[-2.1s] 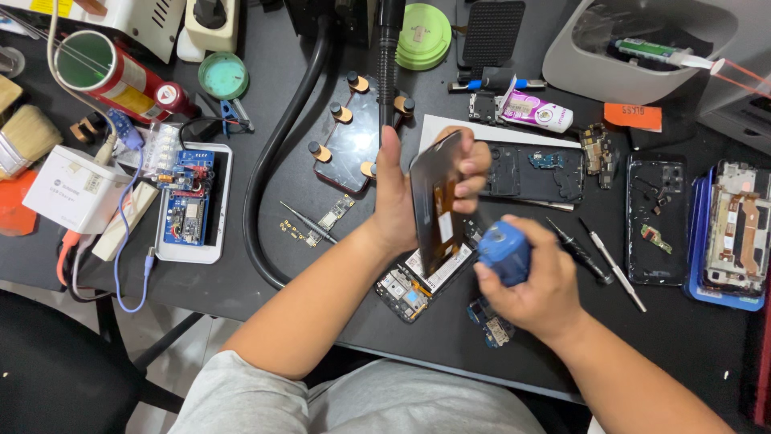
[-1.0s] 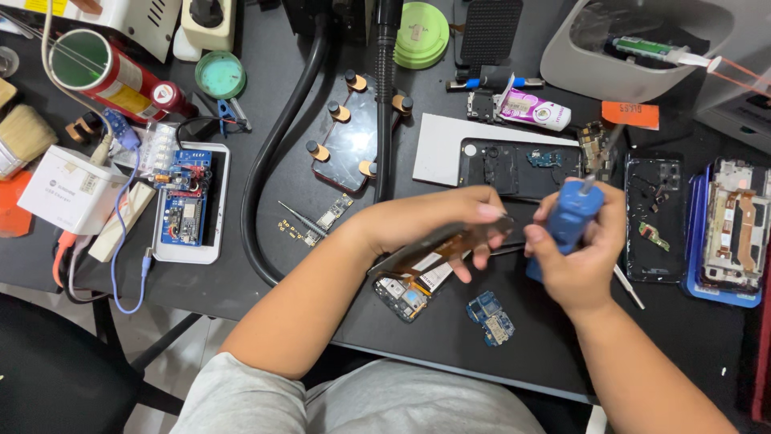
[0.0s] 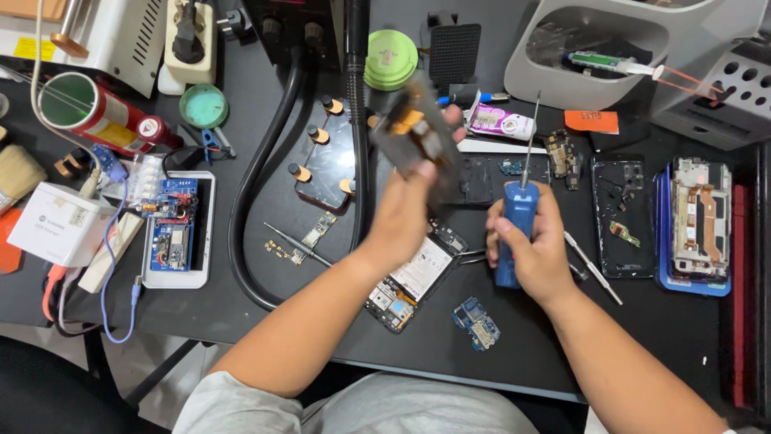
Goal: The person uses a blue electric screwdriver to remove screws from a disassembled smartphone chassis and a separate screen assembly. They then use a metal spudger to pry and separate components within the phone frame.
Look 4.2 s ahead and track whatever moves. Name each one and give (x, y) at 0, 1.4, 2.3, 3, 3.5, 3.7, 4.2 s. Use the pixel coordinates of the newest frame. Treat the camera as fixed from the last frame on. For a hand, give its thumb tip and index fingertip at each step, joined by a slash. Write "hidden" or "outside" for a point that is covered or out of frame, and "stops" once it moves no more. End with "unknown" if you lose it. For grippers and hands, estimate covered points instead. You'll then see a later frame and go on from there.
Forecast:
phone screen assembly with orange flex cable: (418, 136) (398, 150) (396, 148) (392, 147) (400, 142) (402, 137) (397, 136)
left hand: (430, 161)/(446, 118) (371, 125)/(424, 130) (369, 124)/(422, 129) (364, 123)/(419, 124) (377, 128)/(427, 116) (400, 145)/(422, 105) (413, 150)/(417, 115)
right hand: (498, 221)/(511, 191) (491, 250)/(496, 204) (493, 246)/(495, 202) (494, 247)/(498, 201) (496, 237)/(512, 195) (493, 239)/(513, 194) (488, 236)/(504, 195)

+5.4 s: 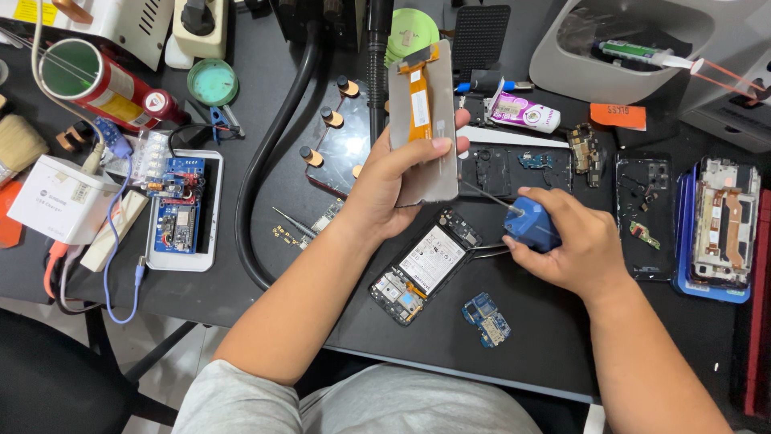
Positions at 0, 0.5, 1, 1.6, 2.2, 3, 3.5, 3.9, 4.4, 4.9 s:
blue electric screwdriver: (531, 224) (542, 223) (544, 231) (534, 242) (570, 216) (541, 233) (537, 248) (590, 210) (579, 214) (563, 225)
phone screen assembly with orange flex cable: (423, 123) (447, 138) (436, 129) (433, 128) (473, 163) (459, 151) (457, 151) (483, 183) (480, 177) (474, 173)
left hand: (441, 144)/(447, 101) (457, 170)/(462, 128) (446, 161)/(450, 124) (443, 159)/(448, 121) (466, 208)/(477, 119) (458, 189)/(463, 104) (452, 191)/(455, 103) (460, 228)/(487, 135) (457, 223)/(478, 124) (456, 220)/(475, 122)
right hand: (506, 236)/(526, 191) (516, 232)/(537, 189) (520, 240)/(538, 196) (513, 253)/(528, 210) (538, 219)/(574, 178) (515, 243)/(536, 199) (512, 260)/(533, 215) (554, 210)/(601, 178) (546, 214)/(587, 177) (533, 230)/(569, 196)

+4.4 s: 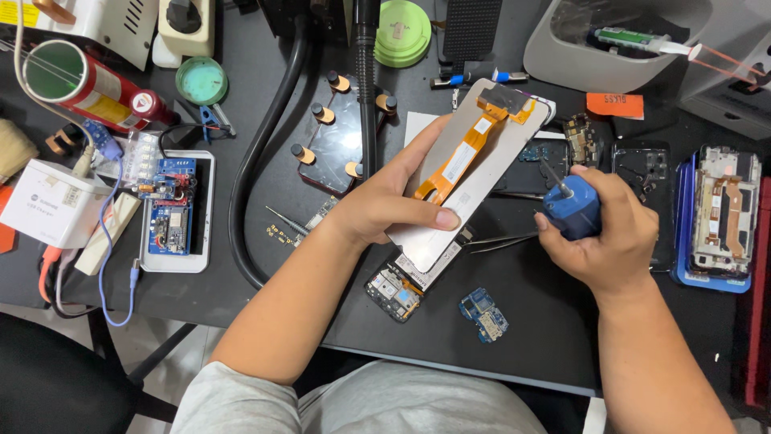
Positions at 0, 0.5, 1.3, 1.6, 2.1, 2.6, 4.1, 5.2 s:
blue electric screwdriver: (572, 207) (557, 219) (606, 202) (555, 227) (527, 232) (525, 235) (543, 225) (570, 212)
phone screen assembly with orange flex cable: (470, 172) (464, 168) (502, 164) (450, 159) (424, 162) (423, 166) (440, 185) (446, 192)
left hand: (447, 220)/(468, 117) (445, 217)/(465, 116) (457, 178)/(443, 114) (421, 120)/(439, 104) (442, 153)/(433, 95) (440, 158)/(429, 92) (455, 185)/(456, 109) (461, 200)/(466, 120)
right hand: (540, 208)/(580, 170) (526, 224)/(562, 189) (571, 200)/(599, 156) (533, 238)/(544, 188) (506, 246)/(515, 201) (507, 248)/(514, 207) (520, 232)/(535, 192) (543, 212)/(570, 176)

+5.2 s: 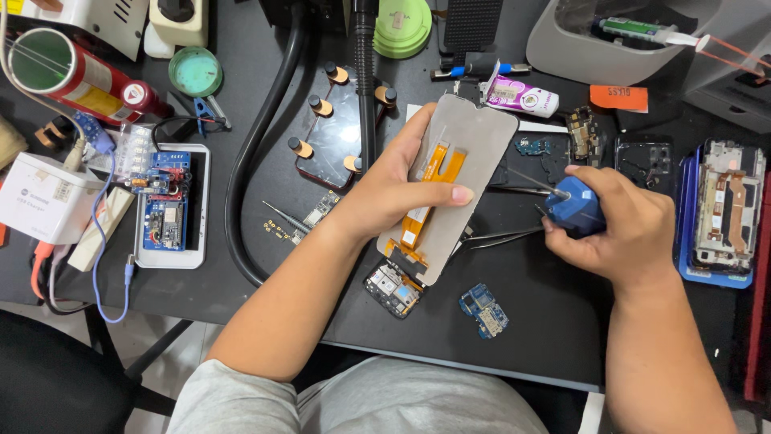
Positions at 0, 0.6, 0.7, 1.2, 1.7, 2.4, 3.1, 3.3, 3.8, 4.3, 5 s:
blue electric screwdriver: (575, 207) (571, 209) (569, 210) (560, 217) (553, 227) (583, 199) (571, 206) (564, 212) (542, 229) (530, 241) (537, 240)
phone screen assembly with orange flex cable: (448, 187) (448, 188) (446, 188) (446, 186) (446, 184) (457, 192) (449, 190) (449, 189) (445, 181) (438, 167) (434, 160)
left hand: (464, 196)/(469, 113) (464, 195)/(463, 109) (462, 195)/(464, 111) (462, 193)/(465, 110) (459, 191)/(466, 111) (463, 202)/(478, 121) (460, 199)/(474, 114) (459, 195)/(471, 113) (457, 183)/(465, 105) (447, 166)/(451, 97) (437, 152)/(443, 89)
right hand: (547, 208)/(575, 171) (545, 213)/(569, 174) (543, 214)/(567, 175) (536, 225)/(555, 183) (535, 234)/(546, 197) (552, 201)/(586, 164) (545, 208)/(571, 169) (540, 216)/(562, 177) (521, 237)/(535, 195) (515, 249)/(521, 207) (514, 252)/(530, 204)

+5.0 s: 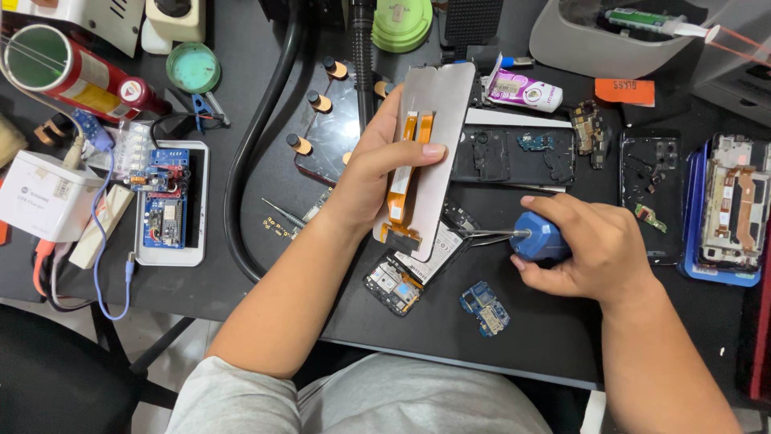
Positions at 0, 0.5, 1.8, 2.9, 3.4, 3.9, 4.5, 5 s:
blue electric screwdriver: (538, 239) (604, 209) (506, 272) (490, 270) (492, 271) (511, 266) (502, 262) (504, 260)
phone screen assembly with orange flex cable: (425, 160) (416, 147) (424, 168) stops
left hand: (434, 150)/(441, 84) (428, 139)/(406, 91) (466, 143)/(476, 139) (422, 133)/(439, 138) (411, 133)/(425, 136) (456, 151)/(465, 130) (424, 135)/(432, 126) (312, 86)/(342, 130)
right hand: (514, 250)/(531, 202) (557, 207)/(604, 164) (487, 252)/(468, 219) (472, 253)/(453, 233) (470, 258)/(454, 236) (491, 251)/(477, 229) (476, 252)/(464, 212) (479, 257)/(473, 225)

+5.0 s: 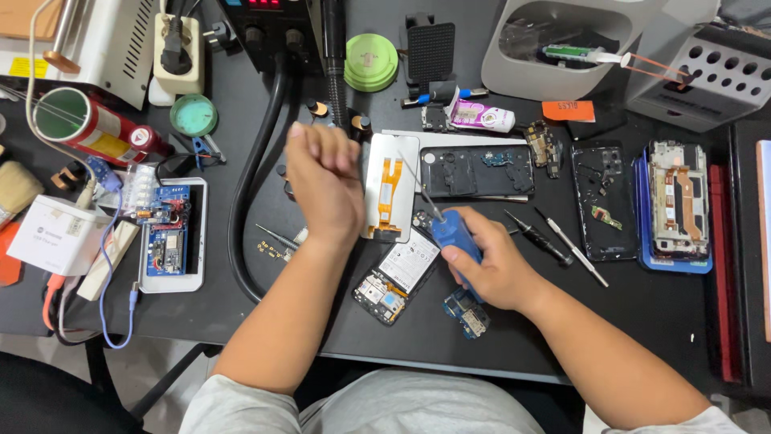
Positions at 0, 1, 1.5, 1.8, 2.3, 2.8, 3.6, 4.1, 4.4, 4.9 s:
blue electric screwdriver: (459, 247) (464, 235) (476, 221) (478, 241) (545, 223) (666, 307) (678, 331) stops
phone screen assembly with orange flex cable: (390, 187) (390, 187) (390, 187) (390, 187) (390, 187) (390, 187) (390, 187) (390, 187) (396, 174) (407, 177)
left hand: (291, 117)/(317, 151) (357, 125)/(368, 121) (461, 188)/(466, 182) (453, 185)/(451, 183) (457, 186)/(450, 167) (459, 190)/(449, 175) (438, 224)/(410, 190) (424, 228)/(402, 184) (429, 219)/(415, 165) (421, 205)/(405, 145)
right hand: (444, 252)/(438, 226) (450, 247)/(449, 217) (459, 233)/(464, 196) (467, 240)/(458, 202) (521, 231)/(545, 187) (643, 306)/(688, 282) (534, 291)/(555, 267) (476, 187)/(493, 170) (480, 172)/(495, 157) (479, 166)/(501, 140)

